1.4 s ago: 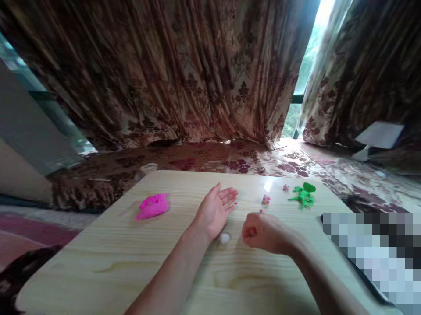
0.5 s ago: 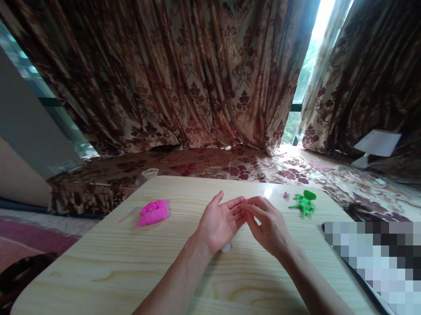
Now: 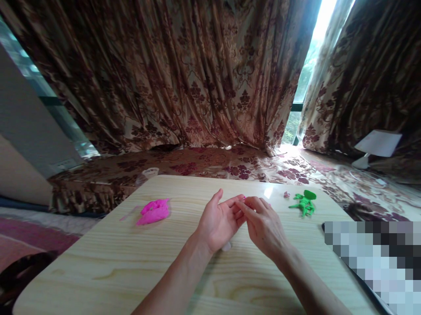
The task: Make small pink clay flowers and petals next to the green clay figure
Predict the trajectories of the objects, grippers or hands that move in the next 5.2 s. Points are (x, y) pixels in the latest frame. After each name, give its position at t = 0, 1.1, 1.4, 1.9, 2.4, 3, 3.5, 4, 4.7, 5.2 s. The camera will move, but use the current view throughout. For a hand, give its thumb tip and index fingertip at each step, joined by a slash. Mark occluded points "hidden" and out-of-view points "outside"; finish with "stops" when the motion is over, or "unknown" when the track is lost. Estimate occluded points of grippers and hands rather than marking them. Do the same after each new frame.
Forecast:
pink and white clay flower: hidden hidden hidden hidden (221, 210) (232, 202) (232, 205) (231, 205) (218, 194) (220, 194)
tiny pink clay petal: hidden (251, 201) (250, 203) (253, 202) (249, 201) (240, 197) hidden hidden hidden hidden
left hand: (225, 190)/(242, 196) (233, 194)/(247, 202) (244, 212)/(248, 219) (244, 218)/(244, 221) (223, 213)/(226, 207) (229, 200)/(234, 196) (235, 208)/(237, 200) (235, 209)/(236, 199) (221, 198)/(222, 188) (222, 200)/(223, 189)
right hand: (249, 215)/(237, 202) (258, 204)/(250, 200) (255, 206)/(249, 203) (257, 206)/(251, 202) (255, 208)/(247, 201) (248, 211)/(239, 195) (249, 217)/(235, 198) (249, 218)/(235, 197) (236, 217)/(233, 215) (230, 216)/(229, 219)

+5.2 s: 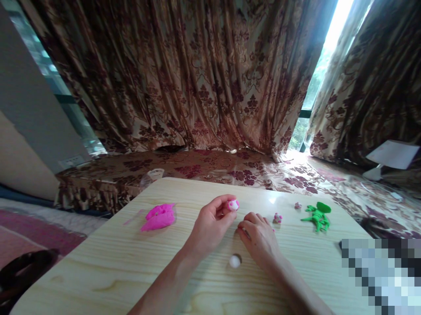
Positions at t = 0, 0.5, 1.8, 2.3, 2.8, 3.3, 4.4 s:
pink and white clay flower: (234, 205) (248, 217) (248, 216) (243, 212) (246, 214) (250, 218) (251, 217)
tiny pink clay piece: (237, 231) (254, 218) hidden hidden hidden hidden hidden
tiny pink clay piece: hidden hidden (275, 231) (273, 228) (263, 216) (254, 222) hidden
left hand: (236, 212)/(236, 199) (253, 224)/(253, 212) (251, 222)/(251, 211) (246, 218)/(247, 208) (248, 221)/(249, 212) (254, 223)/(253, 216) (253, 223)/(256, 216)
right hand: (241, 228)/(240, 231) (261, 225)/(256, 219) (280, 215)/(271, 204) (278, 228)/(275, 233) (269, 220)/(265, 216) (261, 229)/(255, 223) (266, 225)/(259, 219)

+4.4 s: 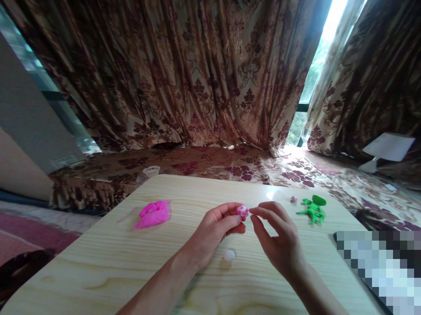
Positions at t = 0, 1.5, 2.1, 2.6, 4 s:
pink and white clay flower: (243, 212) (228, 202) (216, 197) (223, 202) (241, 215)
left hand: (244, 217)/(248, 210) (225, 202)/(232, 196) (213, 197)/(220, 194) (222, 206)/(223, 196) (239, 217)/(242, 210)
right hand: (258, 219)/(250, 213) (260, 214)/(252, 210) (246, 214)/(242, 214) (244, 209)/(240, 212) (253, 219)/(242, 211)

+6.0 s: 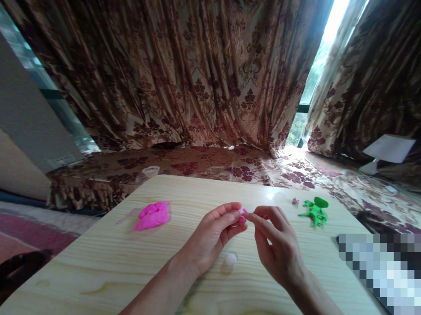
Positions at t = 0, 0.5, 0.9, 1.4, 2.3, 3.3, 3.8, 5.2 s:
left hand: (238, 215)/(241, 207) (239, 216)/(242, 209) (232, 209)/(239, 202) (238, 215)/(242, 205) (247, 220)/(246, 207) (248, 220)/(246, 208) (249, 221)/(247, 210) (245, 218)/(250, 210)
right hand: (259, 228)/(244, 213) (260, 228)/(247, 211) (262, 224)/(250, 208) (257, 223)/(249, 214) (257, 222)/(253, 216) (256, 223)/(254, 218) (254, 224)/(252, 220) (261, 223)/(255, 217)

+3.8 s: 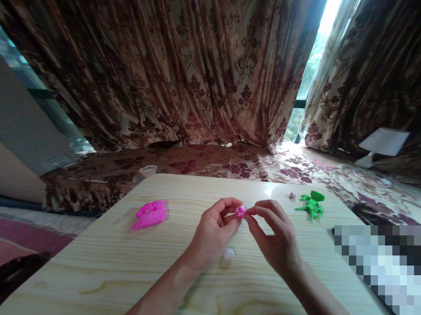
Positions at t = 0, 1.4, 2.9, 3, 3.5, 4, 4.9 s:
left hand: (244, 216)/(243, 205) (240, 213)/(246, 205) (239, 211)/(247, 219) (241, 213)/(249, 216) (237, 211)/(245, 205) (241, 214)/(248, 206) (240, 213)/(242, 201)

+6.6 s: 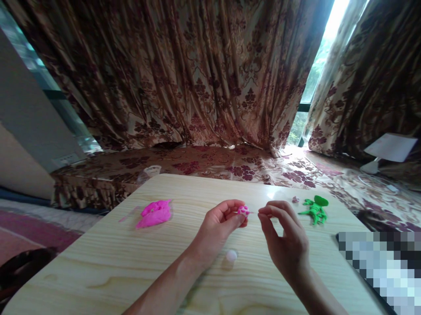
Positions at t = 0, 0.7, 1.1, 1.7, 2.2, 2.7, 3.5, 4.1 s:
pink and white clay flower: (243, 211) (234, 205) (234, 204) (232, 205) (230, 207) hidden hidden hidden
left hand: (245, 215)/(246, 206) (239, 210)/(239, 198) (238, 209)/(239, 197) (239, 212)/(238, 198) (236, 210)/(235, 203) (240, 213)/(242, 207) (256, 207)/(257, 212) (252, 207)/(255, 212)
right hand: (266, 216)/(263, 215) (258, 216)/(256, 215) (258, 217)/(255, 214) (259, 215)/(256, 209) (260, 213)/(256, 210) (262, 211)/(257, 207) stops

